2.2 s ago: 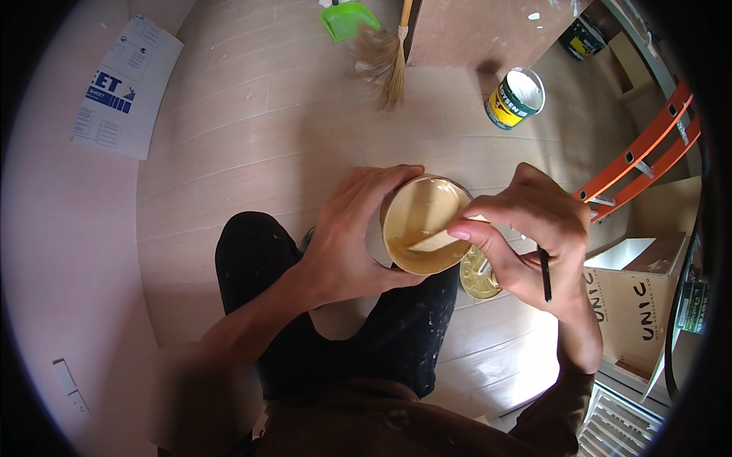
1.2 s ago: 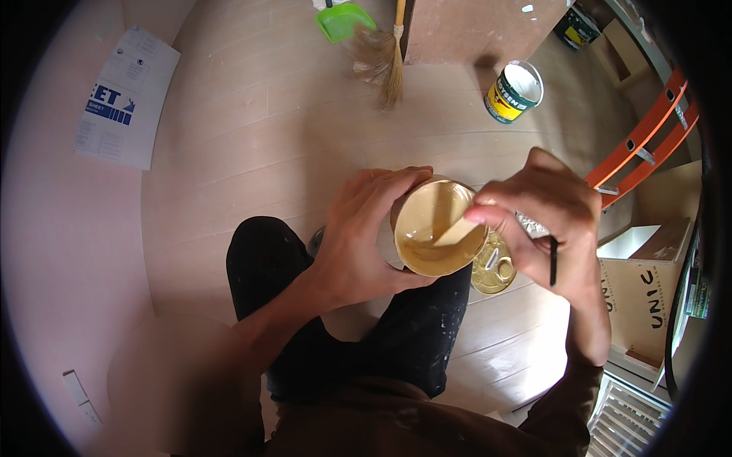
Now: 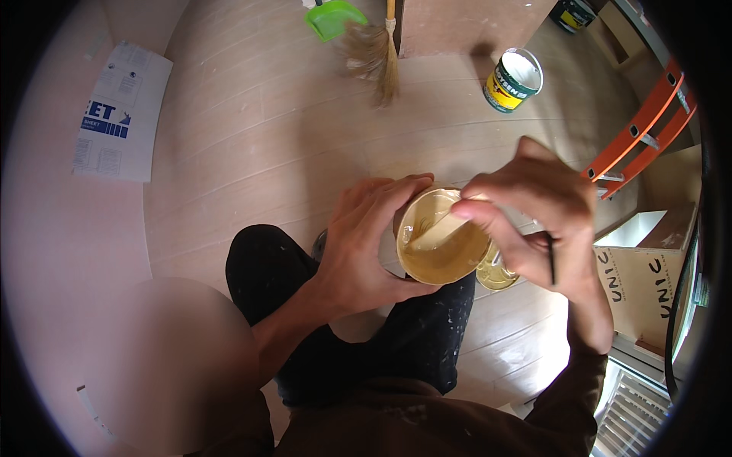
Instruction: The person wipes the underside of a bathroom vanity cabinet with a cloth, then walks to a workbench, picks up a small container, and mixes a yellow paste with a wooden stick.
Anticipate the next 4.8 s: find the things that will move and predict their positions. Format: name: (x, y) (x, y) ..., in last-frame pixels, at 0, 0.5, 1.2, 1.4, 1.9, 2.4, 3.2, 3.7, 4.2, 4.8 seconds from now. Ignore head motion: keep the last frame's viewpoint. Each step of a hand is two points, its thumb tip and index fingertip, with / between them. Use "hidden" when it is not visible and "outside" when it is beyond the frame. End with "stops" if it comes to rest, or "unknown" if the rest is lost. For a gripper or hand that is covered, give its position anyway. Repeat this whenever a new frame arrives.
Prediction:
small round cup of yellow paste: (443, 235) (445, 235) (450, 232) (451, 231) (453, 230) (452, 235) (546, 169) hidden hidden hidden
wooden stirring stick with thin black tool: (451, 223) (451, 222) (486, 219) (490, 215) (498, 212) (488, 234) (618, 129) hidden hidden hidden
left hand: (432, 270)/(427, 180) (436, 269)/(434, 180) (438, 261)/(433, 176) (438, 261)/(434, 176) (445, 261)/(434, 174) (444, 266)/(435, 178) (535, 254)/(511, 82) unknown
right hand: (464, 208)/(474, 188) (469, 208)/(480, 185) (503, 215)/(512, 200) (509, 213)/(514, 198) (512, 211)/(525, 199) (502, 232)/(513, 216) (634, 121)/(642, 129) unknown

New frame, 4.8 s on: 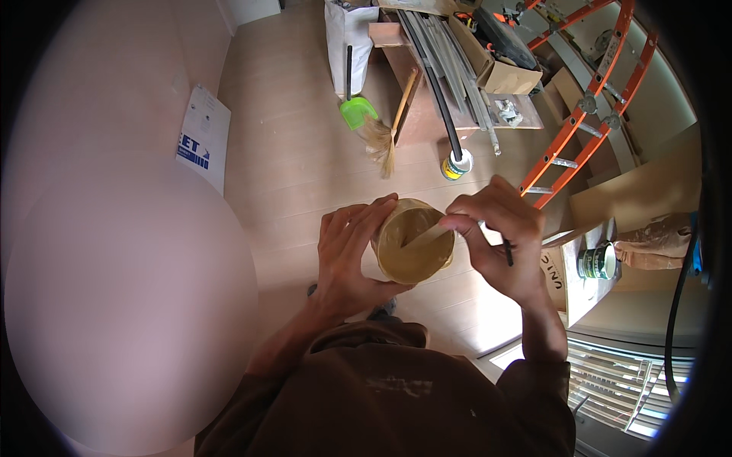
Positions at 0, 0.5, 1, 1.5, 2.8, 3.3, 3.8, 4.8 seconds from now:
small round cup of yellow paste: (412, 241) (400, 222) (377, 228) (354, 235) (225, 102) (217, 60) (210, 46) (248, 5)
wooden stirring stick with thin black tool: (438, 232) (423, 199) (410, 221) (353, 249) (210, 82) (219, 47) (200, 33) outside
left hand: (409, 271)/(394, 202) (398, 254)/(375, 179) unknown
right hand: (459, 215)/(455, 209) (444, 198)/(441, 194) (428, 208)/(426, 202) (387, 234)/(369, 229) (226, 71)/(208, 65) (225, 37)/(227, 32) (208, 26)/(204, 23) outside

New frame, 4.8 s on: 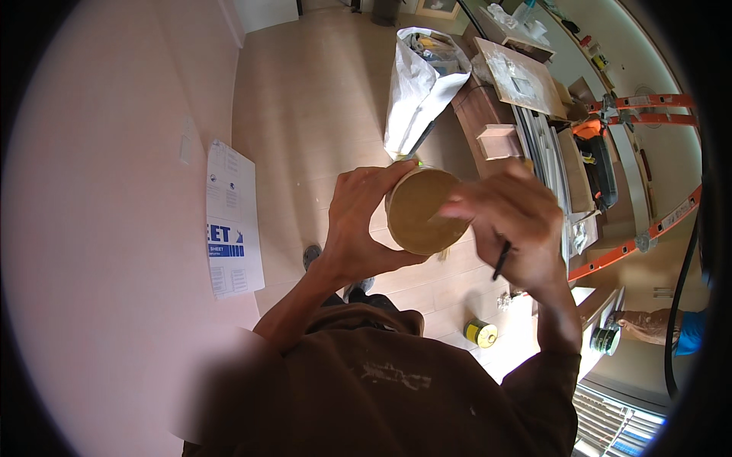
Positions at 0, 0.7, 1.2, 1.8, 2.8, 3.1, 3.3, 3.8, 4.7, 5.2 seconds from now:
small round cup of yellow paste: (427, 210) (409, 163) (403, 163) (403, 167) (404, 171) (403, 169) (404, 166) (402, 165) (392, 159) (394, 160)
wooden stirring stick with thin black tool: (441, 215) (422, 158) (411, 155) (396, 159) (410, 158) (403, 150) (411, 166) (418, 166) (417, 154) (403, 146)
left hand: (422, 244)/(415, 163) (405, 197)/(399, 117) (401, 198)/(393, 116) (400, 201)/(393, 122) (402, 208)/(393, 126) (400, 207)/(392, 123) (399, 203)/(390, 119) (395, 203)/(387, 118) (394, 193)/(377, 116) (396, 192)/(381, 115)
right hand: (459, 200)/(449, 195) (449, 158)/(437, 132) (435, 154)/(417, 138) (425, 158)/(415, 142) (429, 164)/(432, 143) (427, 162)/(430, 143) (434, 167)/(437, 149) (434, 162)/(433, 144) (437, 159)/(437, 138) (435, 146)/(437, 129)

